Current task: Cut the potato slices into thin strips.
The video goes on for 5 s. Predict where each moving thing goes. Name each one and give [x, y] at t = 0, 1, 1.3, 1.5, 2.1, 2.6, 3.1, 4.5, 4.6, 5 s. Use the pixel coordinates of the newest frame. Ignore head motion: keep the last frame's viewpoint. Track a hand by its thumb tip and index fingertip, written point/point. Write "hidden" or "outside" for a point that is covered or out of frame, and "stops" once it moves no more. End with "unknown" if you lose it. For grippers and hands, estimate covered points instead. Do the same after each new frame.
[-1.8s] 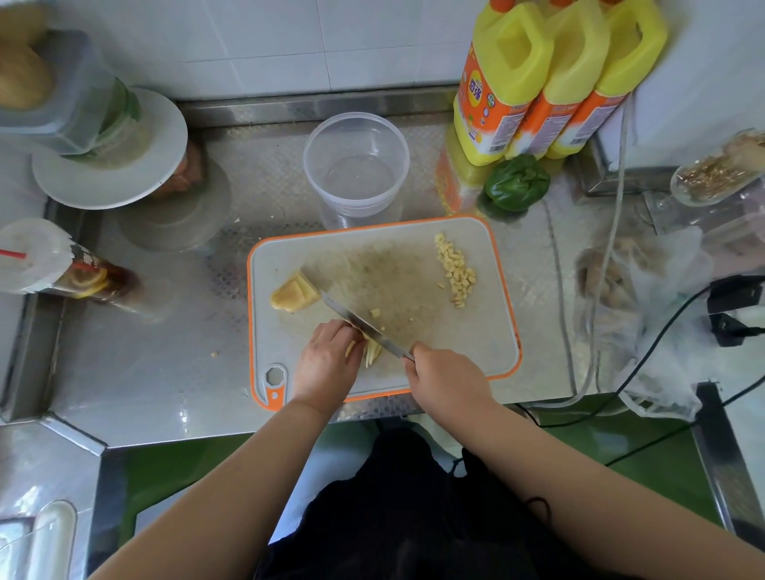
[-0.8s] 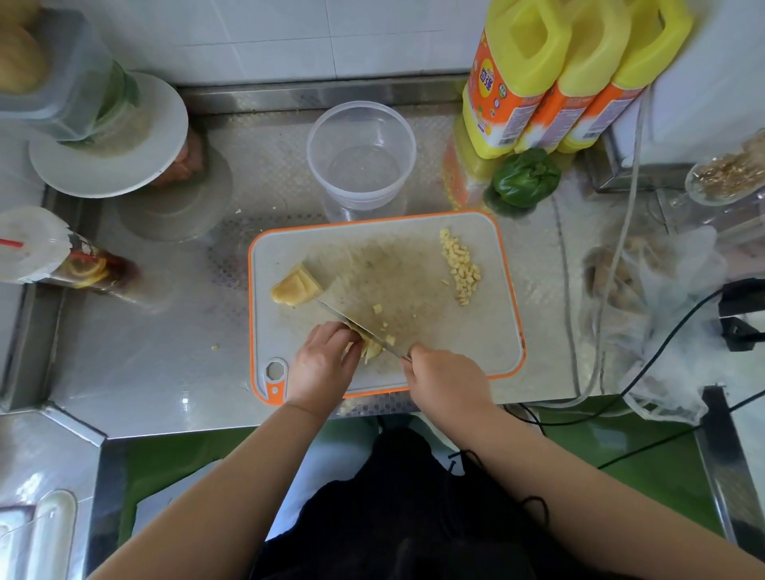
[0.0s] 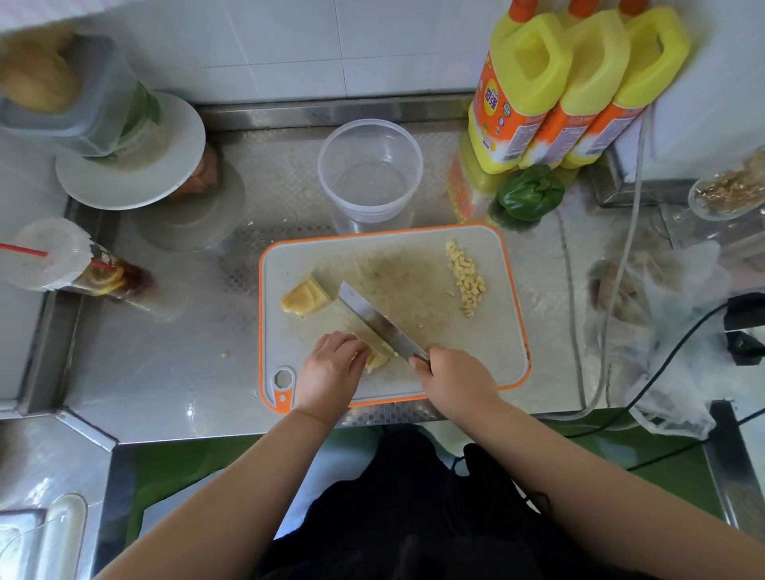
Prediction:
steel cleaver with black handle: [382, 325] [368, 335] [367, 347] [366, 347] [364, 341] [363, 348] [364, 342] [359, 343] [361, 345] [358, 339]
left hand: [364, 348]/[362, 349] [358, 355]/[356, 352] [357, 353]/[354, 353] [357, 353]/[355, 351] [355, 355]/[352, 356] stops
right hand: [414, 353]/[432, 374] [401, 362]/[416, 378] [406, 371]/[415, 379] [409, 376]/[411, 380] [400, 368]/[411, 379] [399, 378]/[402, 384] [400, 370]/[411, 382] [393, 371]/[403, 378] [396, 372]/[406, 380] [391, 366]/[402, 376]

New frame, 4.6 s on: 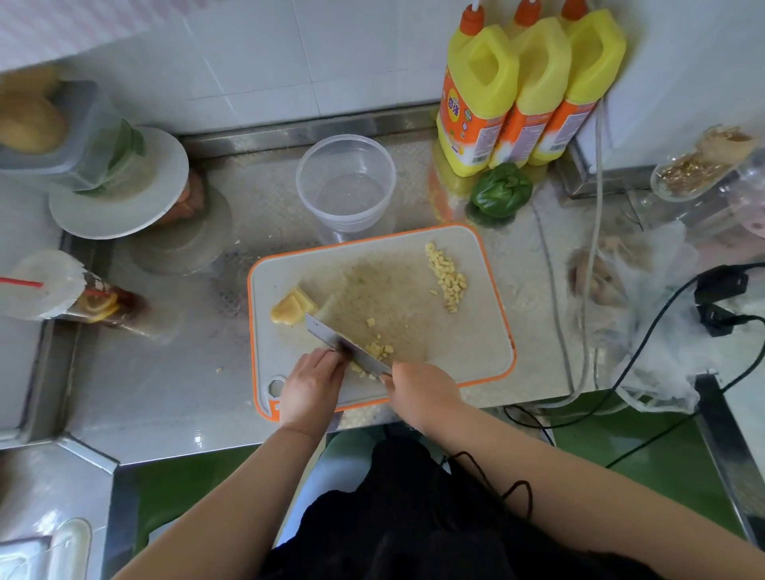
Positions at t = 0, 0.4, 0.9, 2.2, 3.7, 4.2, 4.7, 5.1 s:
steel cleaver with black handle: [349, 348] [346, 342] [356, 328] [374, 332] [405, 352] [421, 325] [421, 285] [359, 351]
bunch of thin potato strips and cubes: [374, 354] [371, 357] [371, 357] [371, 357] [371, 357] [371, 357] [371, 357] [360, 329]
left hand: [341, 361]/[341, 363] [342, 359]/[344, 363] [352, 381]/[349, 364] [342, 373]/[342, 348] [399, 384]/[372, 314] [378, 351]/[348, 307] [321, 339]/[332, 289] [267, 328]/[255, 290]
right hand: [384, 371]/[396, 379] [379, 366]/[391, 375] [385, 355]/[402, 374] [407, 352]/[426, 372] [427, 381]/[452, 362] [457, 362]/[477, 351] [444, 322]/[460, 343] [397, 364]/[424, 373]

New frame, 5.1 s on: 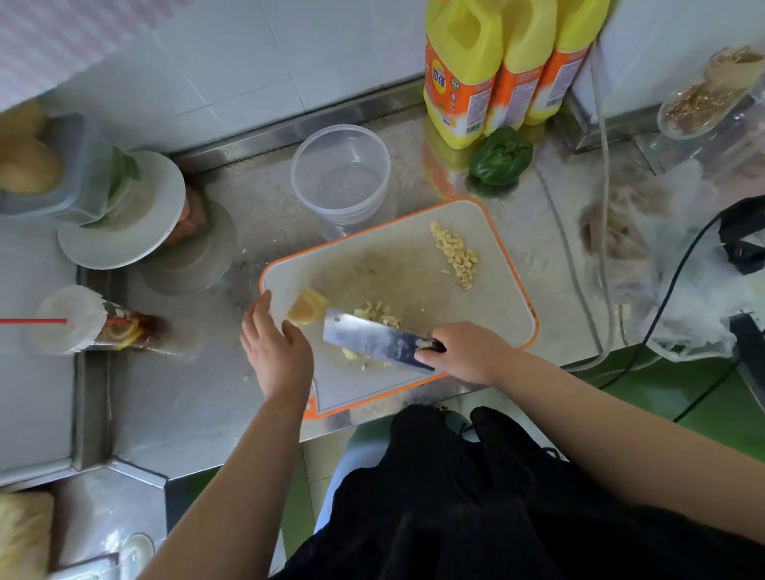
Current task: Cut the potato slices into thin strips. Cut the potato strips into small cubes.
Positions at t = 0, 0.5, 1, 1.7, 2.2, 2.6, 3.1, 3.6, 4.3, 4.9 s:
steel cleaver with black handle: [379, 341] [370, 339] [434, 267] [386, 281] [449, 254] [435, 263] [431, 274] [473, 275] [471, 262] [383, 302]
bunch of thin potato strips and cubes: [377, 319] [376, 314] [444, 239] [441, 243] [467, 247] [455, 241] hidden hidden hidden hidden
stack of yellow potato slices: [307, 306] [307, 306] [317, 304] [318, 301] [321, 303] [334, 309] stops
left hand: [285, 331]/[268, 296] [282, 307]/[272, 286] [335, 322]/[304, 283] [335, 320]/[299, 281] [337, 320]/[304, 274] [342, 322]/[322, 283] [357, 314]/[363, 236] [396, 285]/[433, 235] [396, 278]/[411, 254] [315, 331]/[311, 309]
right hand: [418, 349]/[447, 354] [408, 345]/[431, 355] [465, 287]/[484, 302] [419, 301]/[435, 317] [458, 280]/[464, 301] [452, 292]/[462, 310] [452, 308]/[485, 295] [486, 318]/[527, 303] [491, 303]/[529, 294] [414, 327]/[423, 330]

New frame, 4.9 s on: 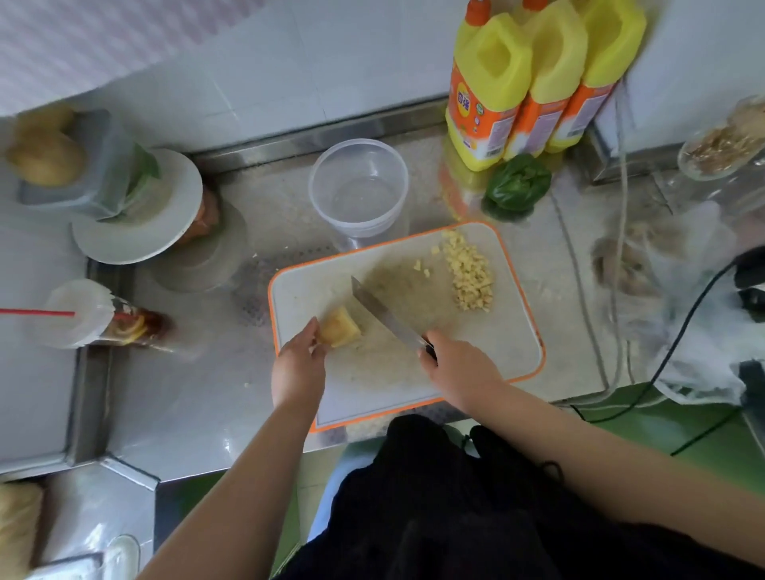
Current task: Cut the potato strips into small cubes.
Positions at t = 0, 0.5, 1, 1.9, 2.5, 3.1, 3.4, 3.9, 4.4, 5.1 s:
steel cleaver with black handle: [391, 319] [376, 327] [389, 332] [392, 335] [380, 338] [372, 333] [374, 335] [375, 334] [368, 335] [368, 337]
stack of yellow potato slices: [338, 328] [351, 328] [369, 344] [370, 346] [377, 349] [378, 350] [376, 353] stops
left hand: [320, 343]/[317, 319] [339, 339]/[335, 320] [368, 353]/[359, 337] [380, 352]/[362, 342] [369, 345]/[365, 350] [366, 344]/[365, 344] stops
right hand: [421, 348]/[429, 351] [414, 355]/[421, 361] [428, 350]/[437, 360] [430, 353]/[441, 364] [424, 361]/[426, 365] [420, 358]/[418, 360] [418, 361]/[417, 362] [408, 358]/[420, 370] [422, 365]/[413, 365] [400, 360]/[411, 368]

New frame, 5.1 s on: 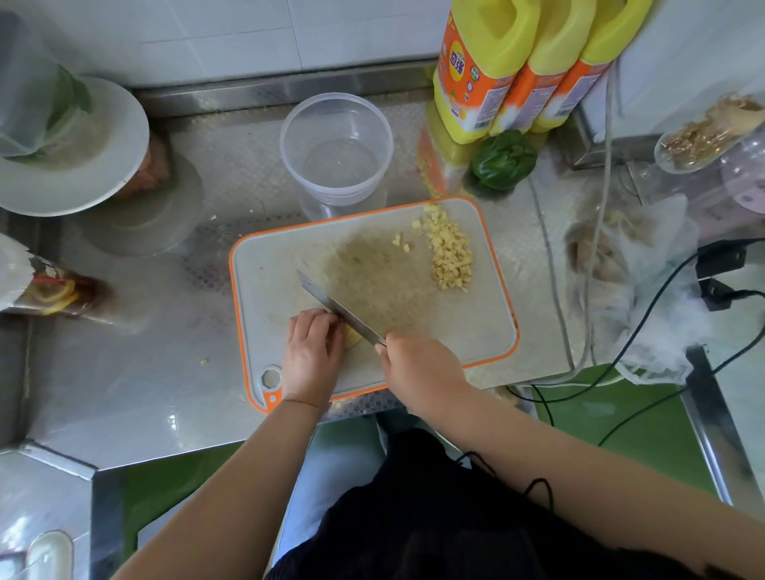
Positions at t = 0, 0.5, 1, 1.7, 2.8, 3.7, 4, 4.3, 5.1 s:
steel cleaver with black handle: [345, 315] [340, 312] [345, 313] [338, 312] [338, 312] [378, 317] [379, 319] [385, 326] [369, 341]
small batch of pale yellow potato strips: hidden hidden hidden hidden [352, 312] [376, 313] [383, 317] [386, 320] [381, 314]
left hand: [336, 324]/[334, 324] [335, 323]/[334, 322] [335, 323]/[336, 324] [331, 326]/[332, 324] [330, 332]/[331, 327] [377, 325]/[379, 288] [379, 329]/[389, 291] [388, 328]/[394, 296] [391, 330]/[396, 294]
right hand: [379, 339]/[390, 348] [392, 343]/[383, 339] [377, 340]/[388, 349] [385, 346]/[383, 348] [371, 337]/[382, 348] [403, 355]/[423, 340] [400, 353]/[420, 343] [403, 352]/[419, 346] [400, 369]/[422, 358]

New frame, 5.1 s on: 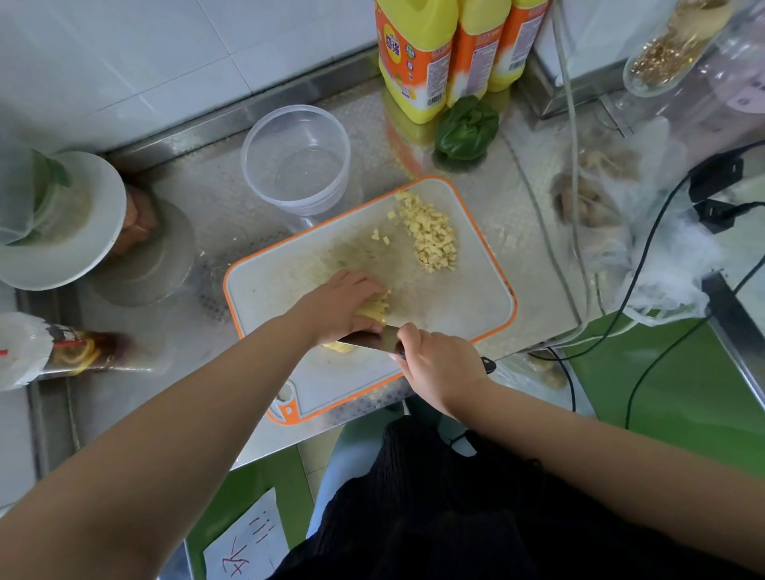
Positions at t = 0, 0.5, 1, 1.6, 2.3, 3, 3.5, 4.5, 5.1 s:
steel cleaver with black handle: [365, 338] [360, 326] [345, 320] [338, 325] [331, 323] [336, 319] [331, 327] [333, 318] [329, 314]
left hand: [384, 324]/[384, 287] [368, 267]/[369, 259] [331, 338]/[329, 337] [342, 341]/[342, 336] [334, 343]/[338, 338] [332, 341]/[337, 337] [330, 344]/[335, 339] [350, 358]/[338, 346] [358, 354]/[348, 353]
right hand: [402, 359]/[419, 345] [402, 354]/[423, 346] [383, 336]/[395, 341] [393, 352]/[389, 350] [366, 342]/[384, 354] [368, 343]/[385, 352] [367, 350]/[382, 358] [362, 343]/[381, 352] [363, 334]/[382, 344]

